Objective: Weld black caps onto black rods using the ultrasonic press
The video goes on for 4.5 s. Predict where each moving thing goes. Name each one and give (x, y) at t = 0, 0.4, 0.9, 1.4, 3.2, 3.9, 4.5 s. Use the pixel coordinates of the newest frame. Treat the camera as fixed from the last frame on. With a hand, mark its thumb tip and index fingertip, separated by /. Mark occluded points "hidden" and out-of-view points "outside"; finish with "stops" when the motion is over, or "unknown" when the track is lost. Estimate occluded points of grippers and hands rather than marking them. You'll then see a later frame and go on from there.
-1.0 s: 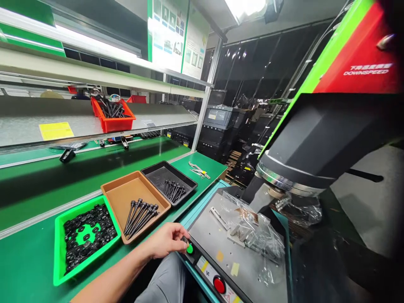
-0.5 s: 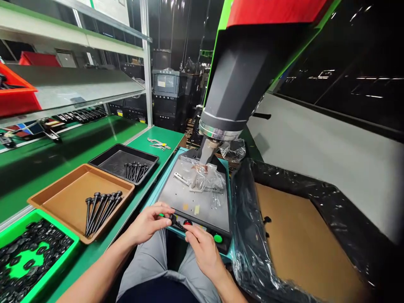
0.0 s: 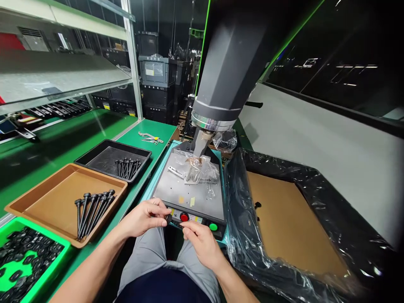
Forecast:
black rod with round head: (178, 224) (180, 218) (205, 223) (189, 197) (195, 171) stops
small black cap: (169, 218) (175, 210) (197, 205) hidden hidden hidden hidden
left hand: (169, 223)/(174, 216) (176, 215)/(178, 209) (191, 189)/(191, 191) (189, 170)/(189, 168) (194, 168)/(191, 167) (176, 197)/(172, 200) (165, 207)/(162, 213)
right hand: (185, 227)/(178, 226) (183, 224)/(177, 221) (198, 202)/(195, 203) (187, 179)/(185, 176) unknown

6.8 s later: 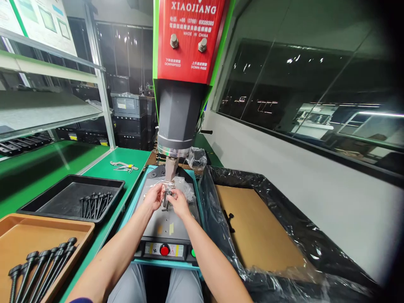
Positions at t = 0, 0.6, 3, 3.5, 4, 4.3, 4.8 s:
black rod with round head: (166, 199) (162, 225) hidden hidden hidden hidden hidden
small black cap: (169, 193) (163, 218) hidden hidden hidden hidden hidden
small black cap: hidden hidden hidden (89, 255) (149, 248) (154, 258) (161, 254)
left hand: (162, 184)/(163, 185) (158, 208)/(156, 205) unknown
right hand: (169, 197)/(169, 193) (161, 225)/(164, 217) unknown

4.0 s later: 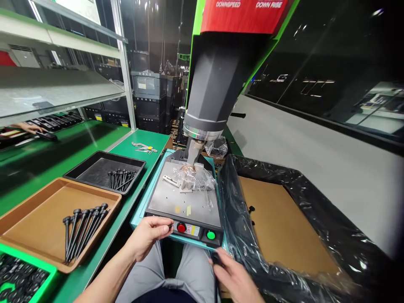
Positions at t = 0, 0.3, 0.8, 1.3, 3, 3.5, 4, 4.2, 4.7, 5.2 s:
black rod with round head: hidden (179, 241) (184, 238) (188, 235) (190, 178) (187, 180) stops
small black cap: (172, 225) (177, 234) (183, 232) (187, 231) (192, 169) hidden hidden hidden hidden hidden
clear plastic film: (194, 178) (194, 178) (194, 178) (194, 178) (195, 177) (193, 175) (195, 167) (196, 170) (199, 174) (197, 177)
left hand: (170, 228)/(171, 223) (175, 237)/(174, 231) (183, 233)/(181, 230) (186, 236)/(189, 226) (178, 168)/(176, 166) (179, 168)/(177, 166) (182, 169)/(180, 164) (183, 170)/(179, 163) (185, 171)/(182, 166) (177, 167)/(174, 170)

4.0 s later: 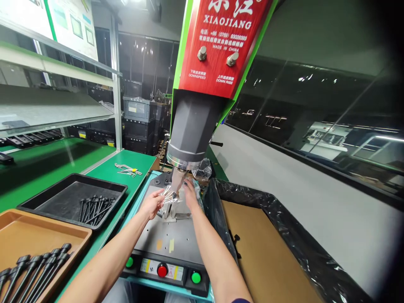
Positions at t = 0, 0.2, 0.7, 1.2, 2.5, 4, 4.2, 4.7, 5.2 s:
black rod with round head: (169, 210) (169, 210) (169, 210) (169, 210) (169, 210) (170, 207) (171, 207) (169, 241) (142, 262)
small black cap: hidden hidden hidden hidden hidden hidden hidden (170, 228) (150, 242)
clear plastic film: (179, 194) (180, 196) (182, 201) (180, 204) (180, 204) (180, 200) (179, 199) (175, 206) (180, 205)
left hand: (165, 196)/(163, 190) (166, 197)/(163, 189) (168, 198)/(165, 192) (159, 194)/(157, 197) (135, 271)/(130, 284) (160, 191)/(163, 196) (162, 187)/(164, 194) (160, 202)/(157, 203) (139, 281)/(141, 285)

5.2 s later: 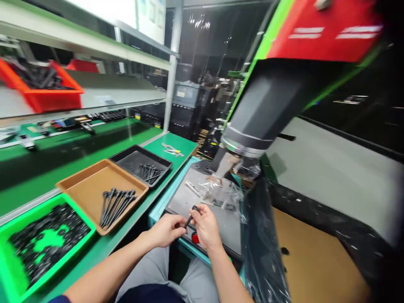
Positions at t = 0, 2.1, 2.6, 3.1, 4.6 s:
black rod with round head: hidden (322, 284) (202, 238) (197, 239) (200, 221)
small black cap: hidden hidden (201, 229) (200, 234) (206, 204)
right hand: (191, 211)/(194, 209) (310, 250)/(309, 248) (206, 240)/(204, 231) (201, 242)/(199, 234) (203, 205)/(202, 204)

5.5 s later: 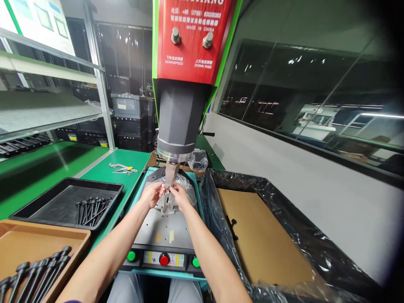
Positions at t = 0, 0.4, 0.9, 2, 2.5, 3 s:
left hand: (161, 183)/(161, 183) (161, 184)/(161, 184) (161, 191)/(160, 191) (142, 229)/(141, 232) (137, 250)/(135, 258) (143, 260)/(138, 271)
right hand: (170, 187)/(169, 184) (169, 187)/(167, 186) (178, 193)/(177, 189) (186, 243)/(185, 247) (193, 260)/(191, 263) (183, 268)/(180, 274)

